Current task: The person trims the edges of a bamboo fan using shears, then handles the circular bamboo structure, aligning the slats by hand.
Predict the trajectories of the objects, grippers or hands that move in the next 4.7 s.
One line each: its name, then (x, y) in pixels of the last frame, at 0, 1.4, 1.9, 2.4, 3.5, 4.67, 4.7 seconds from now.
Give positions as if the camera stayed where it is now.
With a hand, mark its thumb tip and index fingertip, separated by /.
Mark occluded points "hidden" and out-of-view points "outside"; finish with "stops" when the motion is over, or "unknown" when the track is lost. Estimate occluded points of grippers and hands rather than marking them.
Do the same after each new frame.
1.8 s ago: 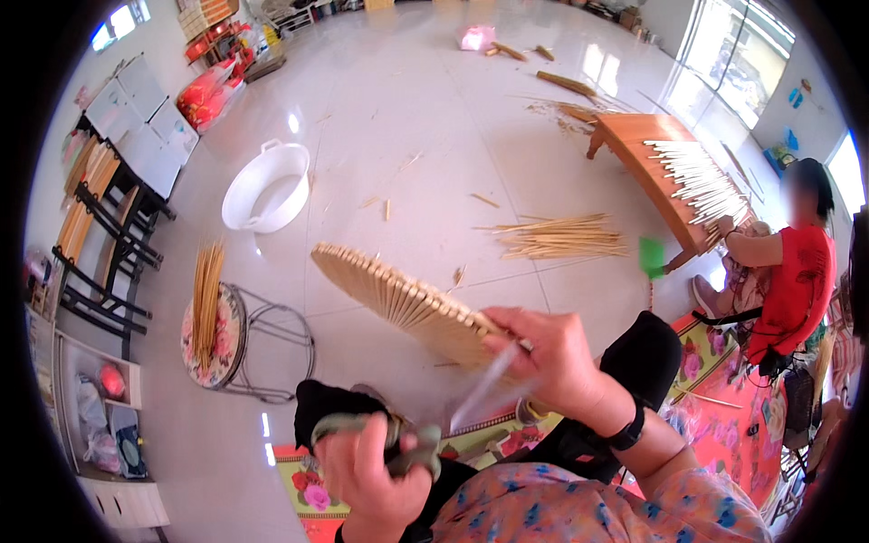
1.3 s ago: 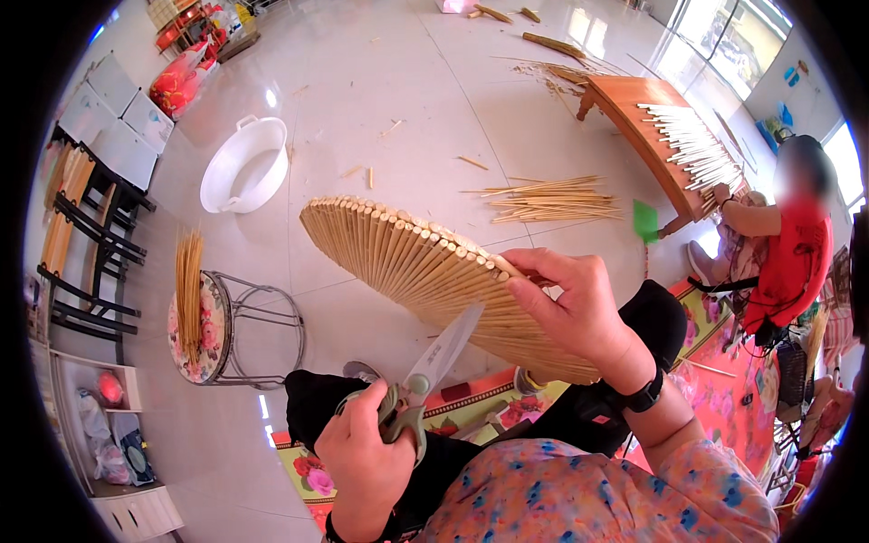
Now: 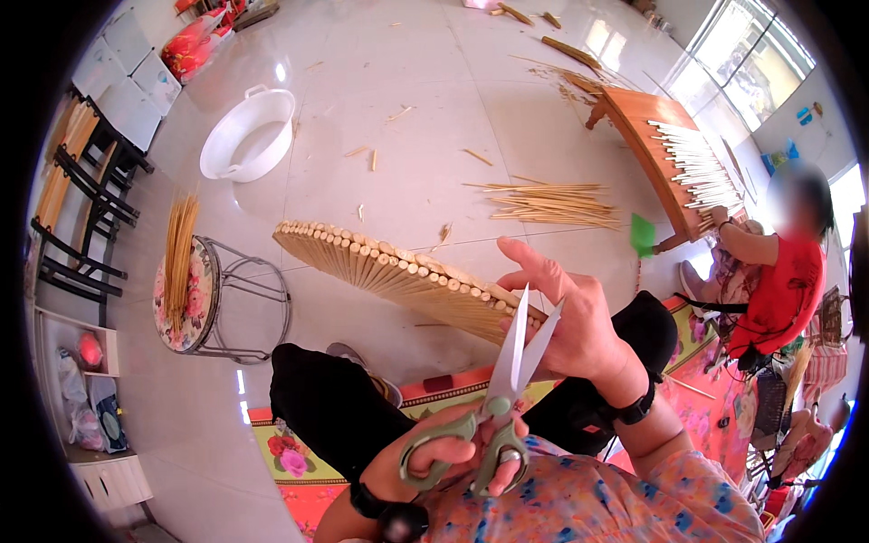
green-handled shears: (498, 405) (394, 384) (385, 388) (381, 387) (362, 375) (362, 395) (362, 396)
left hand: (469, 453)/(523, 431) (364, 400)/(348, 376) (346, 411)/(340, 380) (333, 422)/(334, 379) (305, 401)/(313, 363) (309, 426)/(313, 386) (311, 419)/(315, 386)
right hand: (504, 323)/(505, 243) (499, 293)/(494, 278) (495, 297)/(492, 279) (494, 298)/(489, 279) (488, 314)/(483, 294) (479, 326)/(478, 306) (480, 327)/(478, 307)

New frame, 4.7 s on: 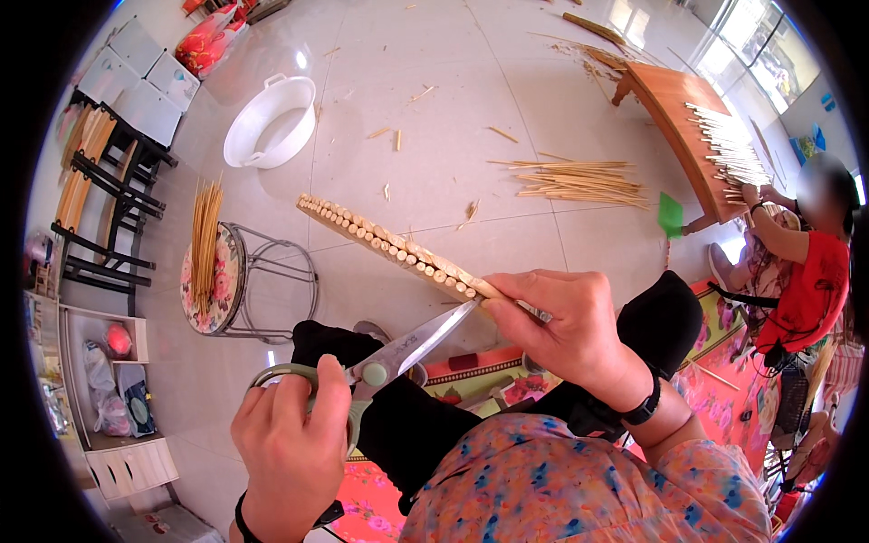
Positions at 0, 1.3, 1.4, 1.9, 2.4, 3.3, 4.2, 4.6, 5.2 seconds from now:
round bamboo slat disc: (410, 257) (416, 257) (416, 257) (416, 257) (415, 257) (413, 259) (406, 262) (447, 265) (407, 237)
green-handled shears: (373, 373) (390, 372) (391, 372) (399, 378) (401, 380) (401, 383) (383, 393) (273, 356) (281, 345)
left hand: (323, 396)/(327, 363) (368, 399)/(357, 365) (363, 402)/(357, 367) (384, 409)/(370, 382) (398, 415)/(381, 382) (402, 419)/(383, 385) (376, 419)/(362, 391) (314, 369)/(276, 334) (328, 360)/(287, 320)
right hand: (493, 306)/(492, 285) (495, 286)/(493, 269) (494, 287)/(492, 269) (493, 287)/(491, 269) (492, 290)/(491, 270) (493, 294)/(493, 276) (493, 301)/(491, 281) (507, 278)/(509, 244) (516, 274)/(513, 234)

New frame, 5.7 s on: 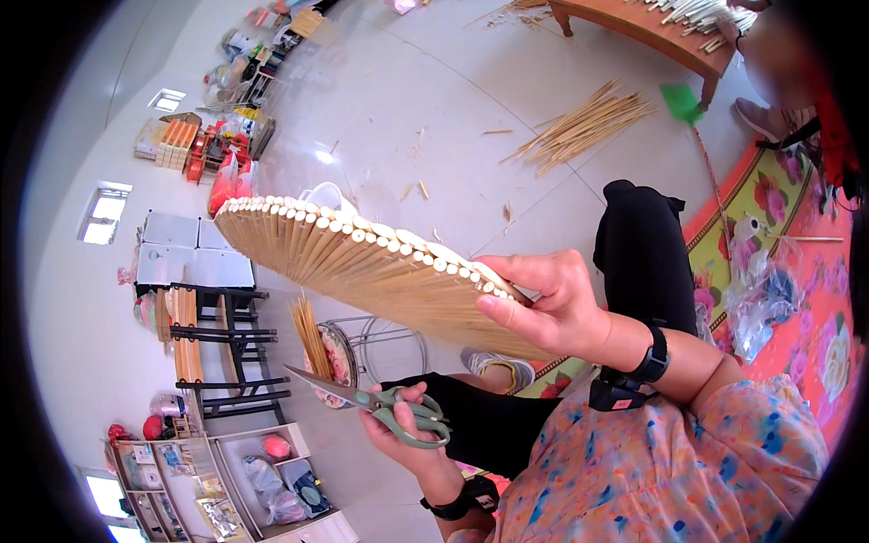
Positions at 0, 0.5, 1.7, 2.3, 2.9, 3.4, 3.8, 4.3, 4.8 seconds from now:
round bamboo slat disc: (380, 273) (430, 264) (472, 237) (472, 237) (473, 241) (475, 241) (473, 243) (472, 247) (466, 252)
green-handled shears: (373, 402) (401, 417) (450, 366) (453, 361) (453, 366) (455, 368) (459, 368) (465, 373) (463, 380)
left hand: (401, 400)/(374, 386) (434, 425)/(409, 391) (438, 387)/(430, 354) (434, 387)/(434, 346) (433, 394)/(431, 353) (438, 391)/(437, 351) (438, 394)/(435, 359) (470, 400)/(458, 368) (469, 410)/(460, 379)
right hand: (478, 302)/(469, 266) (509, 310)/(501, 276) (520, 287)/(517, 258) (521, 289)/(519, 258) (519, 294)/(518, 265) (520, 293)/(519, 265) (519, 297)/(517, 265) (522, 300)/(519, 268) (524, 305)/(515, 274)

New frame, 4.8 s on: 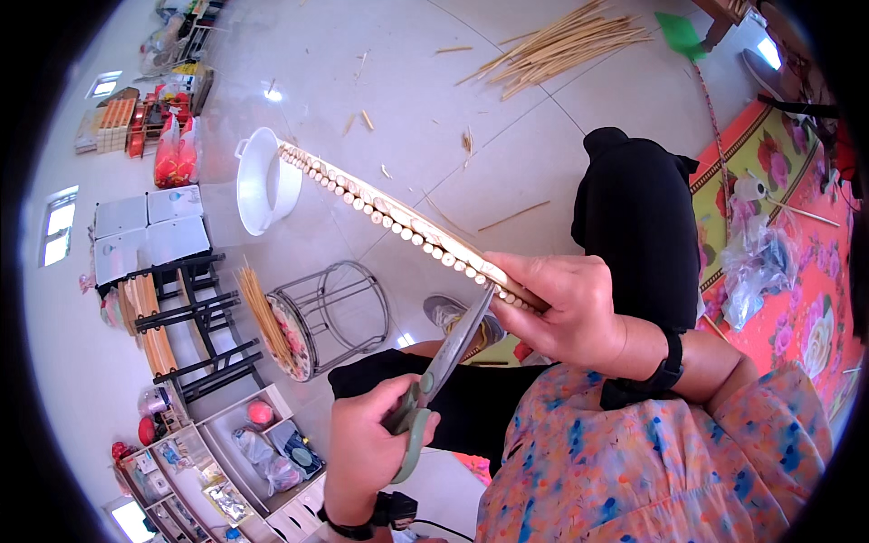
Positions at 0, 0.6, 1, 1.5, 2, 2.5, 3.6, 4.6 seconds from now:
round bamboo slat disc: (411, 225) (436, 216) (441, 223) (441, 227) (438, 225) (425, 242) (384, 289) (378, 295)
green-handled shears: (425, 386) (395, 353) (426, 349) (450, 349) (450, 352) (448, 365) (447, 385) (416, 401)
left hand: (436, 424)/(421, 384) (425, 362)/(393, 332) (452, 355)/(426, 330) (469, 353)/(449, 332) (469, 360)/(450, 338) (465, 371)/(447, 348) (447, 403)/(418, 389) (408, 420)/(385, 406)
right hand: (499, 297)/(485, 256) (510, 263)/(512, 219) (512, 249)/(517, 204) (515, 238)/(525, 180) (518, 227)/(524, 178) (493, 213)/(504, 185) (460, 319)/(442, 276) (463, 333)/(437, 299)

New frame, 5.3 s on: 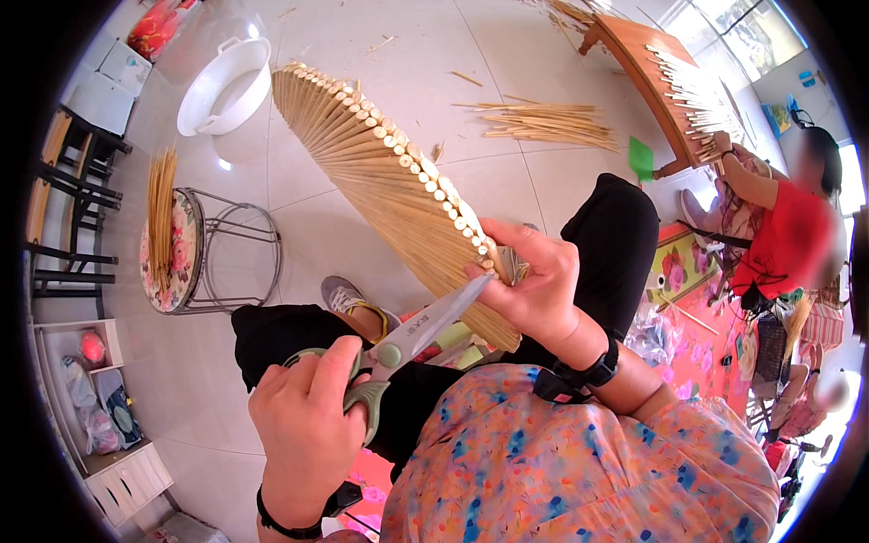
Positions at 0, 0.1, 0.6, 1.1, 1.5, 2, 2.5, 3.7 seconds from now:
round bamboo slat disc: (401, 204) (397, 200) (413, 187) (426, 178) (428, 170) (428, 173) (407, 179) (498, 182)
green-handled shears: (387, 356) (379, 352) (350, 338) (257, 372) (228, 387) hidden hidden (407, 354)
left hand: (352, 378)/(354, 346) (348, 376)/(349, 344) (369, 357)/(335, 327) (294, 371)/(255, 355) (221, 371)/(220, 369) (364, 399)/(362, 399) (366, 398)/(361, 395) (405, 379)/(380, 321)
right hand: (469, 267)/(473, 223) (469, 266)/(475, 220) (513, 234)/(518, 202) (548, 192)/(546, 172) (560, 172)/(554, 155) (562, 163)/(555, 143) (486, 197)/(489, 162) (522, 369)/(503, 262)

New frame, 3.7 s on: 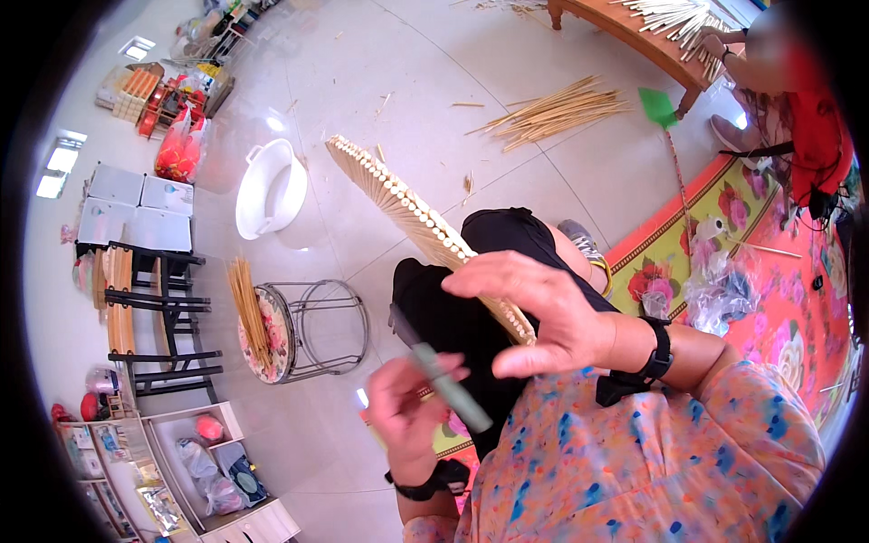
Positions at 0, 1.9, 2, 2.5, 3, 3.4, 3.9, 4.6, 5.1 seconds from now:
green-handled shears: (437, 373) (408, 387) (408, 387) (408, 387) (408, 387) hidden hidden hidden hidden
left hand: (436, 394)/(404, 353) (366, 366)/(347, 355) (361, 357)/(341, 340) (470, 272)/(464, 270) (473, 273)/(464, 278) (464, 271)/(461, 273) (469, 266)/(466, 270) (466, 269)/(460, 272) (450, 260)/(477, 217)
right hand: (492, 371)/(462, 288) (486, 280)/(480, 240) (486, 278)/(479, 238) (489, 296)/(479, 239) (488, 322)/(477, 237) (488, 311)/(473, 240) (487, 317)/(474, 237) (486, 335)/(478, 242) (489, 303)/(482, 247)

